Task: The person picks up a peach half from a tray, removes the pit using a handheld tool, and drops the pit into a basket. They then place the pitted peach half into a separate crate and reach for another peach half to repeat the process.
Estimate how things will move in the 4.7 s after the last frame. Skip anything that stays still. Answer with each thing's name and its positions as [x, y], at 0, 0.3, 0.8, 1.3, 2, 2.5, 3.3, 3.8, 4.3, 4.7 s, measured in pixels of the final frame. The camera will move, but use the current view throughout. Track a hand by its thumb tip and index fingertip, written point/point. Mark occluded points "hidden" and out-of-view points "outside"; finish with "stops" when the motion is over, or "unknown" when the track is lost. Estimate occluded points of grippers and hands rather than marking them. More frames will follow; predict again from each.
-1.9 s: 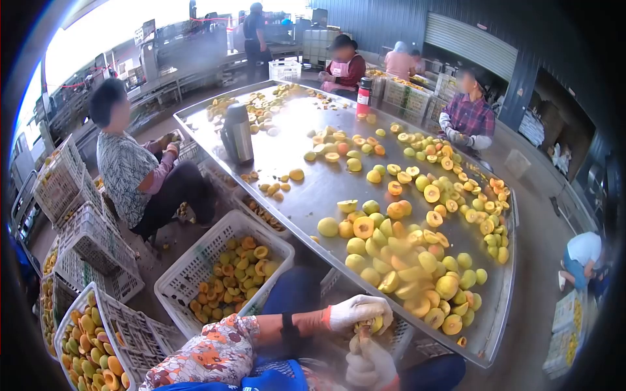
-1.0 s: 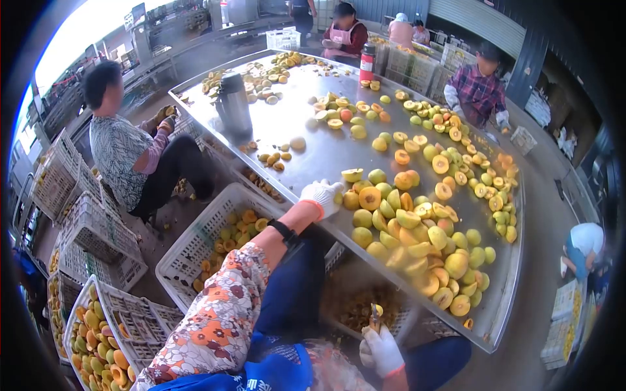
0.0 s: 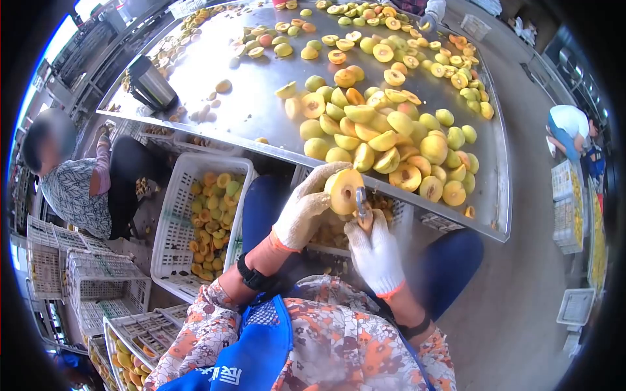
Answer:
metal pitting tool with wooden handle: [364, 212] [366, 214] [367, 216] [366, 219] [369, 236] [367, 227] [361, 237] [356, 234] [350, 231] [347, 233]
yellow peach half: [344, 191] [353, 195] [357, 197] [351, 200] [360, 213] [358, 203] [360, 213] [357, 209] [353, 207] [352, 214]
left hand: [329, 196]/[345, 166] [349, 220]/[348, 169] [352, 223]/[349, 178] [359, 210]/[360, 180] [365, 209]/[369, 189] [367, 199]/[370, 186] [359, 202]/[368, 198] [360, 200]/[367, 190] [352, 193]/[363, 189] [357, 202]/[370, 203]
right hand: [349, 229]/[362, 217] [352, 229]/[364, 218] [356, 230]/[368, 220] [353, 235]/[358, 225] [353, 242]/[352, 230] [354, 239]/[352, 228] [355, 247]/[352, 248] [355, 239]/[347, 245] [358, 232]/[349, 247] [356, 235]/[342, 248]

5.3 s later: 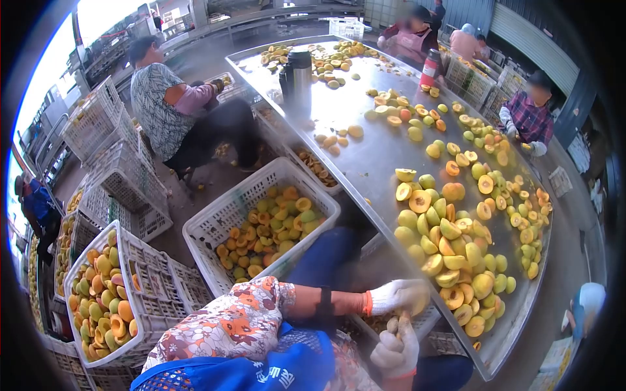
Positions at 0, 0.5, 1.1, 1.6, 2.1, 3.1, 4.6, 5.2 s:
metal pitting tool with wooden handle: [402, 318] [403, 316] [413, 308] [414, 316] [408, 320] [416, 310] [418, 311] [413, 316]
yellow peach half: [415, 301] [413, 298] [419, 301] [380, 245] hidden hidden hidden hidden
yellow peach half: [405, 237] [405, 237] [405, 237] [405, 237] [408, 238] [411, 289] [422, 296] [420, 303]
left hand: [423, 292]/[426, 298] [422, 292]/[421, 297] [432, 287]/[430, 301] [386, 231]/[390, 232] [416, 238]/[407, 225] [415, 268]/[423, 275] [434, 291]/[438, 292] [434, 290]/[425, 301]
right hand: [408, 320]/[397, 325] [404, 317]/[397, 325] [411, 314]/[404, 324] [405, 322]/[401, 324] [397, 327]/[396, 328] [401, 316]/[410, 315] [409, 315]/[406, 315] [402, 322]/[401, 320]

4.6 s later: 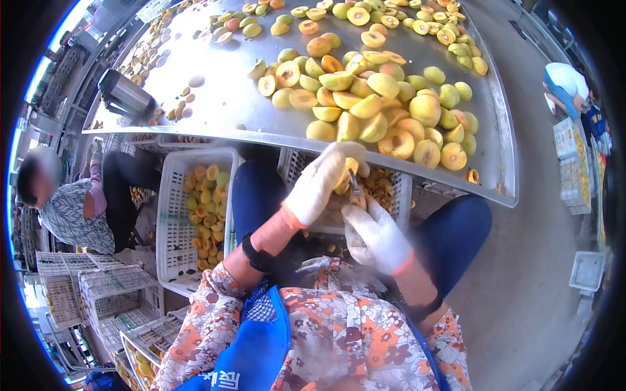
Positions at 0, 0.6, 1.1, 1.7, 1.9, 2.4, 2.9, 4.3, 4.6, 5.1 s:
metal pitting tool with wooden handle: [356, 194] [353, 205] [348, 211] [335, 212] [348, 208] [358, 212] [340, 191] [344, 198] [342, 199] [352, 211]
yellow peach half: [344, 175] [353, 182] [348, 189] [328, 173] [238, 148] hidden hidden hidden hidden hidden
yellow peach half: [303, 99] [303, 99] [303, 99] [303, 99] [303, 99] [307, 94] [318, 165] [347, 178] [338, 174] hidden
peach pit with yellow flesh: hidden hidden [345, 193] [327, 198] [325, 202] hidden hidden hidden hidden hidden
peach pit with yellow flesh: hidden hidden hidden hidden hidden hidden hidden [342, 181] [335, 180] [347, 200]
left hand: [349, 161]/[361, 158] [352, 159]/[359, 175] [347, 164]/[359, 182] [324, 150]/[337, 164] [227, 126]/[240, 128] [308, 94]/[301, 85] [314, 152]/[332, 144] [341, 157]/[357, 164] [319, 145]/[349, 157] [233, 134]/[220, 127]
right hand: [346, 208]/[347, 207] [344, 220]/[343, 218] [339, 221]/[336, 226] [342, 226]/[342, 244] [346, 226]/[341, 227] [350, 227]/[355, 225] [331, 210]/[342, 194] [349, 207]/[342, 223] [337, 211]/[329, 214] [347, 229]/[357, 227]

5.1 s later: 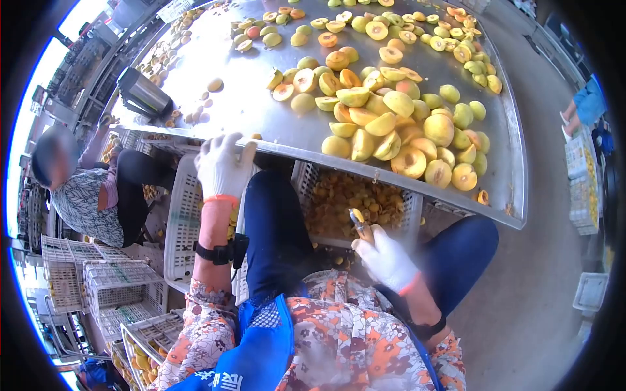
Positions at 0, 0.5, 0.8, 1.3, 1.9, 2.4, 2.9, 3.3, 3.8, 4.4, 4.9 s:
metal pitting tool with wooden handle: [362, 227] [376, 218] [370, 205] [366, 216] [369, 219] [363, 225] [359, 227] [360, 239] [358, 239] [352, 234] [352, 241]
yellow peach half: [343, 129] [338, 128] [343, 174] [346, 196] [350, 201] [348, 209] [347, 205] [353, 218] [350, 216] [340, 221] [349, 212]
peach pit with yellow flesh: [357, 215] [373, 206] [368, 189] [370, 201] hidden hidden hidden hidden hidden hidden hidden
left hand: [250, 144]/[237, 135] [335, 131]/[324, 115] [336, 195]/[338, 144] [345, 214]/[354, 172] [348, 213]/[361, 176] [352, 223]/[362, 192] [356, 198]/[362, 191] [359, 209]/[360, 202] [354, 204]/[360, 209] [344, 205]/[351, 200] [346, 197]/[355, 212]
right hand: [355, 244]/[365, 242] [367, 234]/[380, 227] [358, 223]/[370, 213] [353, 232]/[362, 222] [359, 232]/[357, 224] [354, 241]/[355, 237] [348, 240]/[348, 236] [345, 246]/[347, 239] [347, 253]/[348, 253] [342, 247]/[349, 237] [337, 251]/[342, 246]

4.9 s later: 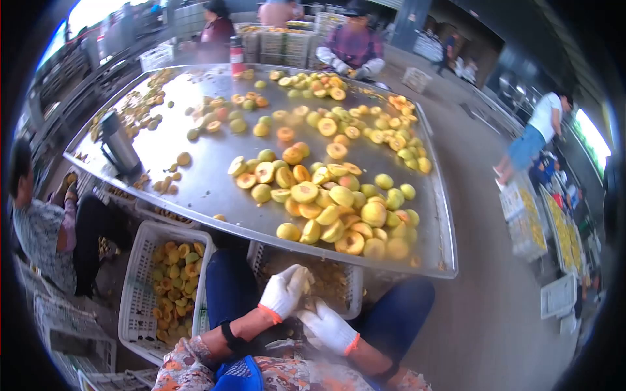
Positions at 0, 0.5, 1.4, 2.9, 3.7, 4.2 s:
metal pitting tool with wooden handle: [309, 305] [307, 304] [293, 291] [313, 276] [311, 280] [314, 272]
yellow peach half: [306, 282] [304, 282] [288, 265] hidden hidden hidden
yellow peach half: [264, 172] [264, 172] [264, 172] [264, 172] [274, 185] [275, 247]
left hand: [303, 271]/[310, 283] [304, 275]/[311, 278] [278, 253]/[292, 256] [240, 179]/[242, 163] [277, 193]/[270, 178] [273, 239]/[283, 232]
right hand: [298, 314]/[301, 310] [302, 314]/[303, 312] [302, 299]/[299, 312] [311, 282]/[315, 289] [307, 292]/[311, 292] [306, 288]/[311, 281]

